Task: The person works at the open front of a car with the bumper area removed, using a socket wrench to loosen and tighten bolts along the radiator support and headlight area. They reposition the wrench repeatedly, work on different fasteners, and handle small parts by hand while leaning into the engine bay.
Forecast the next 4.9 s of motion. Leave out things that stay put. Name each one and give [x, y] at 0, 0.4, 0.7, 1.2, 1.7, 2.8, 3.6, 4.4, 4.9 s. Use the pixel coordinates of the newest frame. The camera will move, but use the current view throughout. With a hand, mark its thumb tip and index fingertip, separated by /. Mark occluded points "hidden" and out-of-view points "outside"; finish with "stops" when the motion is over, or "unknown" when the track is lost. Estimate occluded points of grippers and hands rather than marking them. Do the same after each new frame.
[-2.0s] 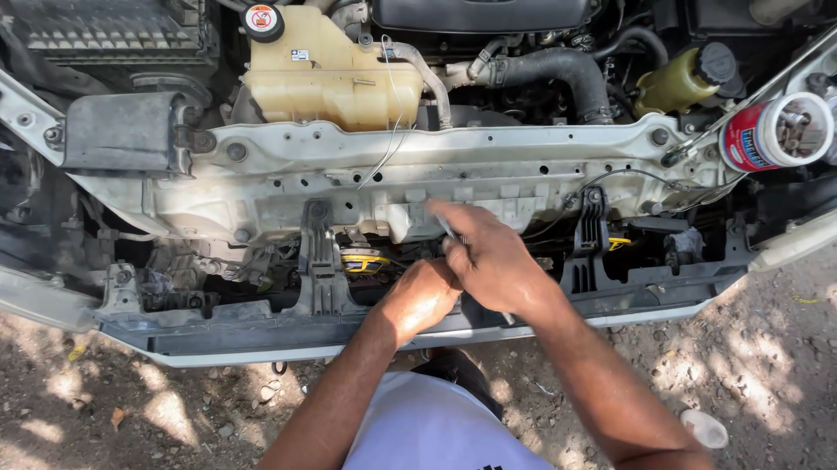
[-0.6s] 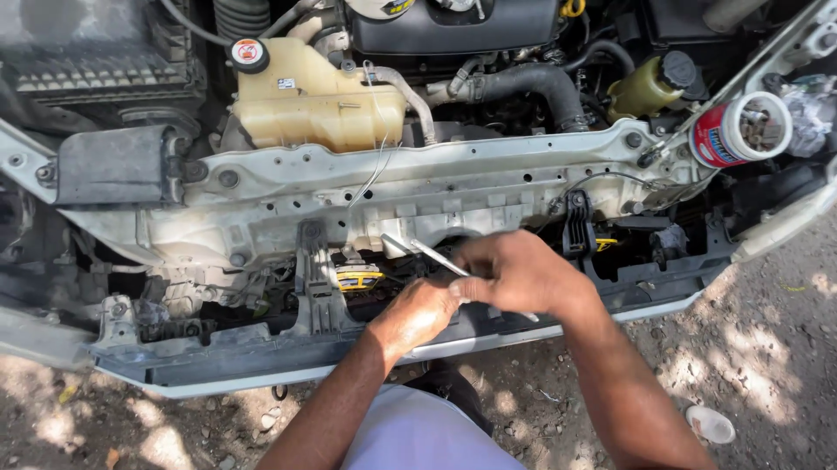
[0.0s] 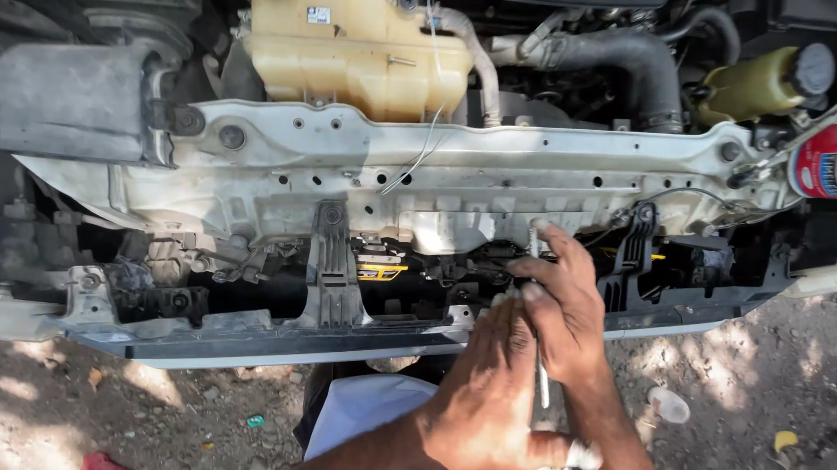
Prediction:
metal T-handle socket wrench: [539, 313] [564, 312] [563, 330] [570, 299] [521, 318] [542, 287] [524, 282] [554, 275] [520, 282]
left hand: [578, 439]/[527, 302] [542, 393]/[537, 320] [540, 359]/[543, 340] [587, 254]/[569, 269] [597, 295]/[574, 308] [519, 299]/[515, 293] [532, 251]/[528, 271] [543, 237]/[553, 250] [525, 237]/[525, 259]
right hand: [527, 295]/[517, 263] [558, 303]/[560, 285] [557, 328]/[589, 302] [560, 333]/[572, 340] [491, 328]/[517, 300] [640, 303]/[639, 286] [523, 213]/[539, 206] [474, 334]/[492, 322] [561, 224]/[573, 230]

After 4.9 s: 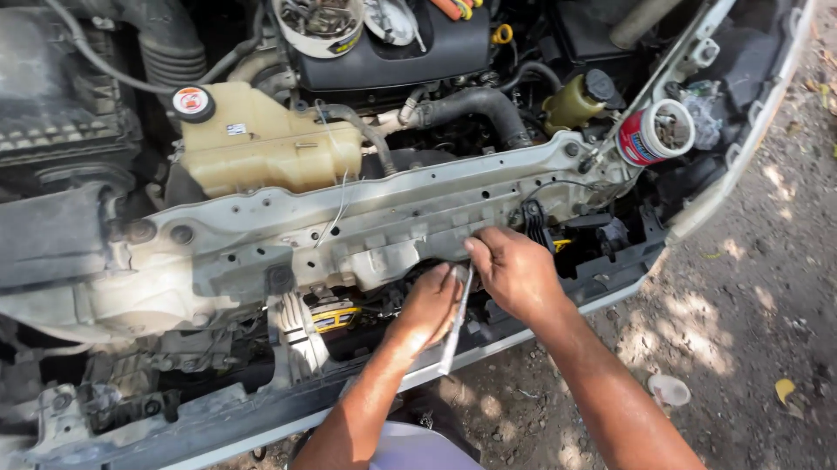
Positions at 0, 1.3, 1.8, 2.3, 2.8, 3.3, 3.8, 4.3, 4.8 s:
metal T-handle socket wrench: [462, 308] [419, 315] [404, 346] [422, 315] [419, 313] [408, 311] [440, 300] [421, 307] [406, 337]
left hand: [455, 270]/[462, 289] [410, 281]/[421, 289] [418, 303]/[418, 291] [422, 362]/[382, 320] [447, 347]/[402, 300] [363, 259]/[383, 263] [418, 266]/[431, 264] [413, 265]/[430, 269] [418, 282]/[409, 273]
right hand: [471, 249]/[484, 252] [470, 363]/[435, 304] [406, 374]/[397, 327] [370, 315]/[376, 307] [399, 257]/[394, 237] [458, 350]/[468, 338] [392, 270]/[395, 251] [481, 341]/[493, 320] [387, 394]/[394, 344]

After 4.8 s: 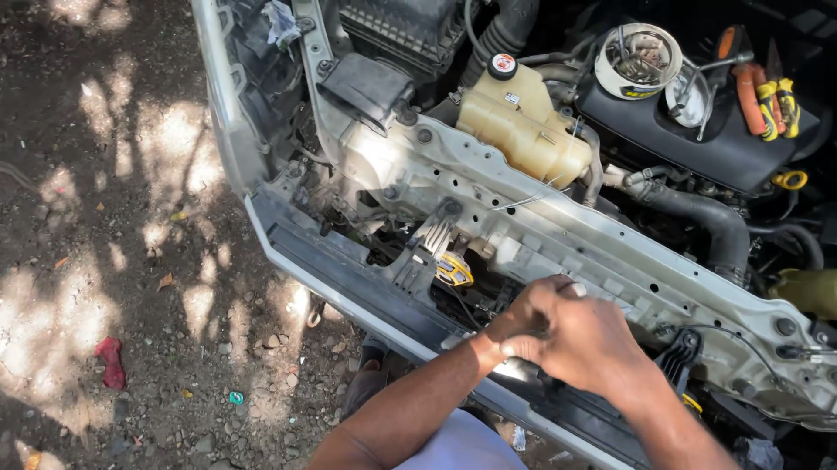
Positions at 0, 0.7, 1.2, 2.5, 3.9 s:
metal T-handle socket wrench: [536, 334] [565, 325] [541, 282] [542, 332] [588, 333]
left hand: [573, 311]/[569, 300] [581, 291]/[585, 307] [578, 309]/[586, 306] [582, 299]/[586, 307] [566, 346]/[564, 336]
right hand: [506, 349]/[536, 325] [607, 373]/[623, 380] [529, 301]/[544, 283] [564, 337]/[577, 317] [602, 328]/[598, 267]

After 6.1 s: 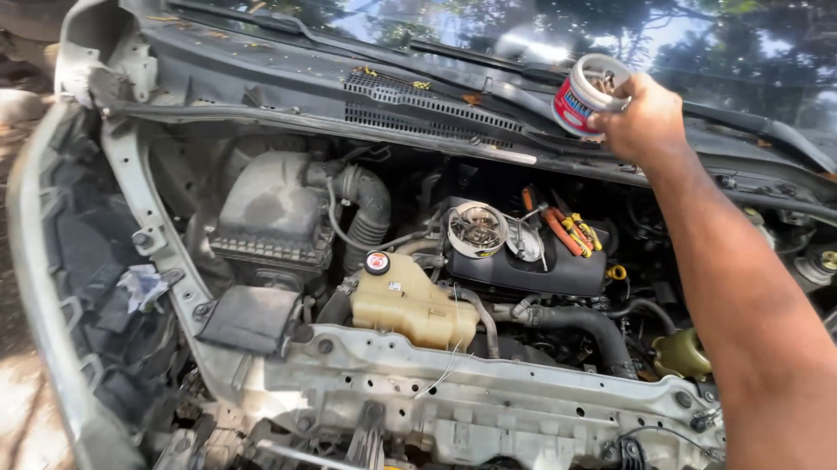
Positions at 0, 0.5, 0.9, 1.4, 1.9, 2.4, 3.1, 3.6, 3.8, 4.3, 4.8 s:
metal T-handle socket wrench: hidden hidden hidden outside [162, 387] [153, 375] [143, 417] [177, 402] [148, 388] [165, 418] [184, 408]
red and white plastic tub of bolts: [591, 98] [612, 118] [584, 114] hidden hidden hidden hidden hidden hidden hidden hidden
right hand: [594, 128]/[623, 98] [619, 130]/[640, 109] [580, 144]/[605, 107] outside [106, 425]/[107, 405] [77, 412]/[84, 391] [87, 432]/[109, 415] [92, 386]/[85, 402] [104, 378]/[95, 384] [134, 395]/[111, 408] [146, 378]/[126, 397]

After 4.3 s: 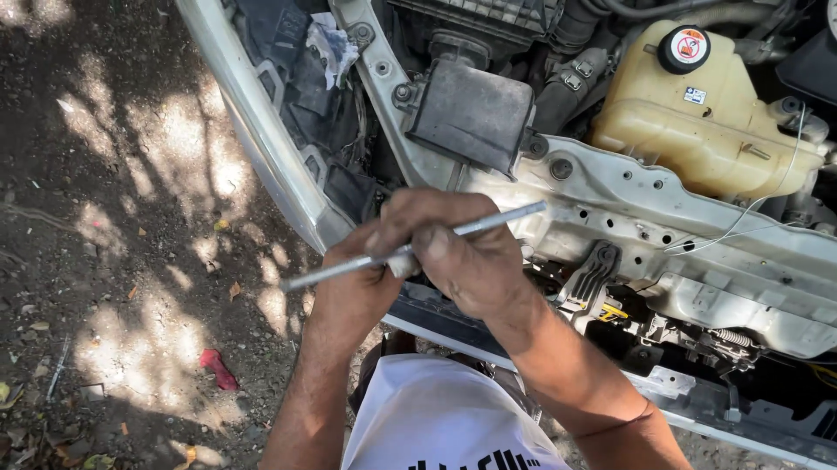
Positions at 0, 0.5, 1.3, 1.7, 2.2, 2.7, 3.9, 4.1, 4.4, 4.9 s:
metal T-handle socket wrench: [413, 247] [436, 240] [426, 274] [401, 275] [397, 279] [348, 271] [384, 272] [308, 251] [362, 269] [333, 249]
left hand: [415, 253]/[412, 223] [428, 264]/[430, 258] [425, 280]/[425, 282] [405, 282]/[406, 281] [412, 278]/[409, 276] [423, 287]/[418, 270] [385, 288]/[384, 278] [402, 285]/[389, 247] [398, 248]/[377, 218] [391, 288]/[393, 265]
right hand: [436, 241]/[389, 244] [460, 221]/[411, 235] [423, 250]/[413, 271] [395, 250]/[386, 225] [394, 257]/[407, 214] [357, 290]/[340, 271] [362, 214]/[344, 230] [328, 258]/[326, 250] [320, 330]/[304, 323] [333, 274]/[339, 255]

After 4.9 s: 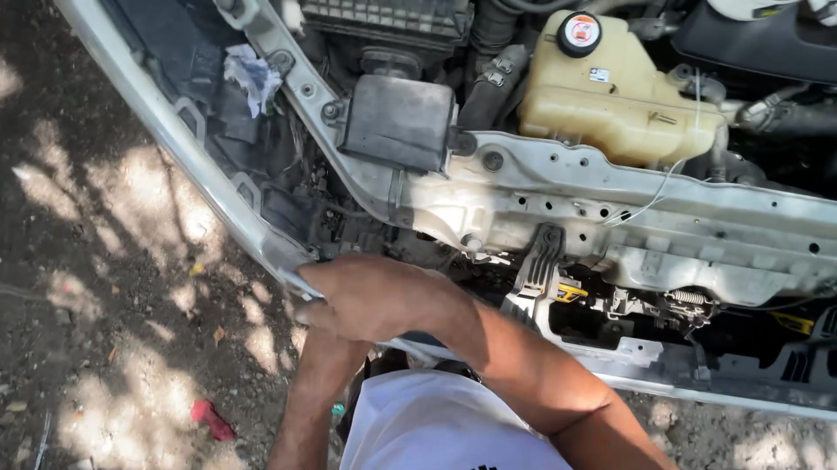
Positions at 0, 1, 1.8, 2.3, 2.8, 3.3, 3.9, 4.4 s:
metal T-handle socket wrench: [306, 285] hidden [346, 289] [352, 291] [353, 295] [353, 299] [364, 296] [367, 295]
left hand: [370, 312]/[369, 290] [372, 295]/[372, 279] [365, 292]/[366, 278] [373, 292]/[363, 279] [374, 292]/[374, 284] [382, 294]/[380, 290] stops
right hand: [302, 307]/[309, 290] [340, 338]/[324, 331] [325, 268]/[304, 263] [374, 289]/[355, 284] [368, 293]/[346, 287] [376, 295]/[353, 297] [378, 301]/[361, 298] [374, 310]/[358, 287]

